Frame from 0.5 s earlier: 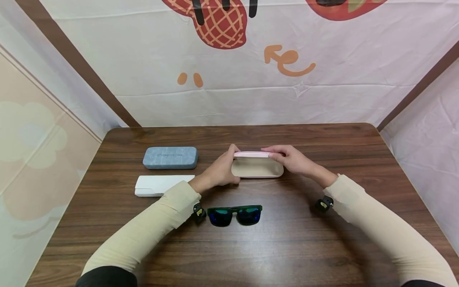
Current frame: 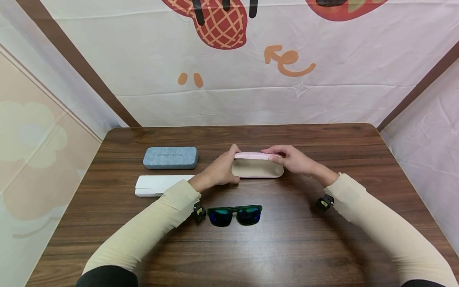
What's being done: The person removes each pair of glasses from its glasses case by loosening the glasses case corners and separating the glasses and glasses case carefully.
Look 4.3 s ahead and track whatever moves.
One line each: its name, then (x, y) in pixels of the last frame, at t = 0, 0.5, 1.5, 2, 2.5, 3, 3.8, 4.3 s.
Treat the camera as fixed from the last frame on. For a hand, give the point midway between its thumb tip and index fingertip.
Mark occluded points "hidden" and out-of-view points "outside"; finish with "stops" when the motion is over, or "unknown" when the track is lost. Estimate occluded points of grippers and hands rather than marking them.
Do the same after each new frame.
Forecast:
left hand: (232, 167) (232, 167) (232, 170) (232, 170) (233, 170) (235, 169) (235, 169) (241, 163)
right hand: (257, 155) (256, 157) (256, 166) (254, 167) (256, 167) (257, 167) (258, 167) (265, 159)

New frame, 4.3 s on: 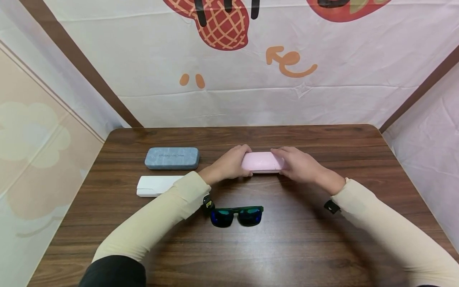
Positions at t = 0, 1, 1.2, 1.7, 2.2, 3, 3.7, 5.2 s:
pink glasses case: (263, 162) (284, 143) (286, 142) (291, 136) stops
left hand: (243, 164) (262, 145) (265, 143) (270, 136) (270, 136) (266, 136) (266, 136) (274, 136)
right hand: (266, 160) (286, 141) (288, 139) (293, 134) stops

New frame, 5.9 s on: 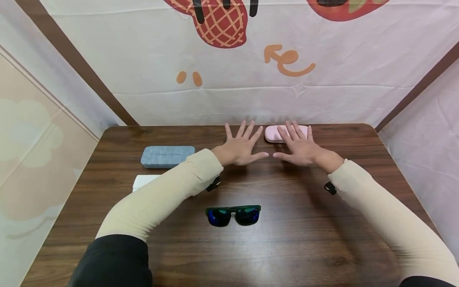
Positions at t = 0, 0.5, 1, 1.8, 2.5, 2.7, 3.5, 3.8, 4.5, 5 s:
white glasses case: (145, 181) (145, 181) (145, 181) (145, 181) (145, 181) (145, 181) (173, 181) stops
left hand: (256, 140) (242, 145) (220, 151) (197, 164) (166, 171) (159, 168) (145, 183) stops
right hand: (266, 140) (258, 146) (248, 152) (225, 167) (199, 176) (192, 177) (176, 180) (179, 184) (175, 185) (175, 186)

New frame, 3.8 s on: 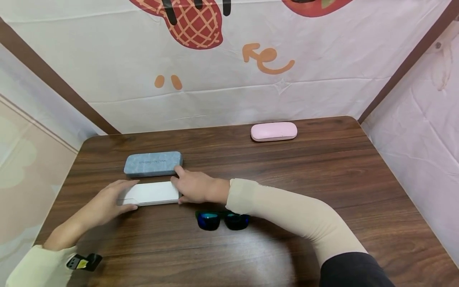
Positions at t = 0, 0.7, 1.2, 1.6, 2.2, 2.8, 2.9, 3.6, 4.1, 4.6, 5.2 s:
white glasses case: (150, 194) (150, 193) (149, 194) (148, 194) (152, 192) (168, 189) (170, 188) (188, 185) (201, 181) (213, 177) (226, 174)
left hand: (130, 193) (129, 194) (129, 196) (126, 196) (133, 193) (147, 190) (150, 190) (167, 185) (179, 182) (191, 178) (204, 175)
right hand: (166, 191) (162, 193) (162, 194) (161, 194) (168, 192) (181, 188) (184, 188) (199, 184) (212, 179) (224, 174) (235, 170)

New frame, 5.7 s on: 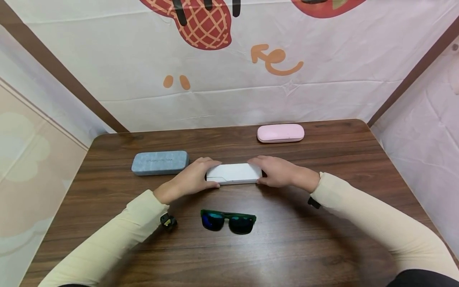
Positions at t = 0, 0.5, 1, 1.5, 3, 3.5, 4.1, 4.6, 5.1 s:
right hand: (242, 171) (244, 172) (245, 172) (245, 172) (245, 170) (244, 169) (245, 161) (245, 155) (245, 153)

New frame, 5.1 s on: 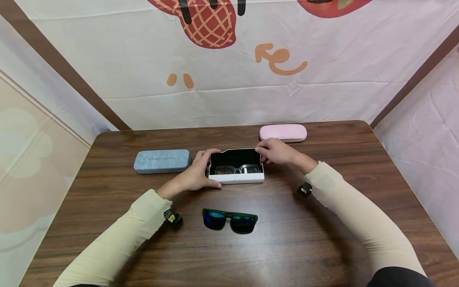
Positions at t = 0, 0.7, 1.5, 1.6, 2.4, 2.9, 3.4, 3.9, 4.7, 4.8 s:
right hand: (247, 152) (248, 150) (239, 152) (237, 154) (225, 166) stops

